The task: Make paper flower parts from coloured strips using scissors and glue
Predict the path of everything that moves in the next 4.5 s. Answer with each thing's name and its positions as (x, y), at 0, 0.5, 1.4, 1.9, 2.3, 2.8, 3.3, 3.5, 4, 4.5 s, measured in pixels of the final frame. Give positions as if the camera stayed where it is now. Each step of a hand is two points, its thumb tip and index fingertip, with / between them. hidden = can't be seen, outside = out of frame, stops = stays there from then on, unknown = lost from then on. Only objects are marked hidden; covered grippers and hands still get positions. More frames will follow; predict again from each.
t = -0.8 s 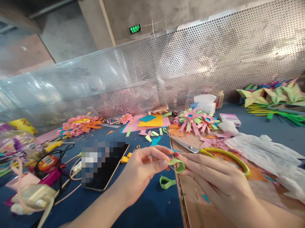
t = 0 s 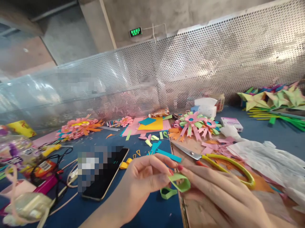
green paper loop: (180, 182) (140, 137) (133, 146) stops
green paper loop: (168, 193) (164, 192) (141, 147) stops
orange paper flower: hidden (142, 167) (142, 167) (142, 167) (142, 175) (140, 180) (121, 186) (127, 192) (137, 182) (140, 185)
long blue paper strip: (169, 156) (169, 156) (169, 156) (167, 159) (168, 170) (165, 185) (169, 178) (169, 177) (168, 180) (158, 193)
left hand: (169, 176)/(168, 178) (137, 139)/(137, 141) (134, 143)/(132, 143) (140, 158)/(140, 160) (141, 164)/(139, 165) (141, 168)/(140, 166) (125, 174)/(128, 170) (129, 180)/(131, 176) (138, 171)/(139, 170) (141, 171)/(142, 171)
right hand: (196, 196)/(183, 171) (173, 190)/(173, 195) (153, 140)/(153, 137) (177, 173)/(176, 178) (178, 175)/(164, 173) (194, 190)/(163, 192) (174, 175)/(159, 173) (171, 175)/(167, 177) (180, 184)/(162, 180) (167, 203)/(161, 190)

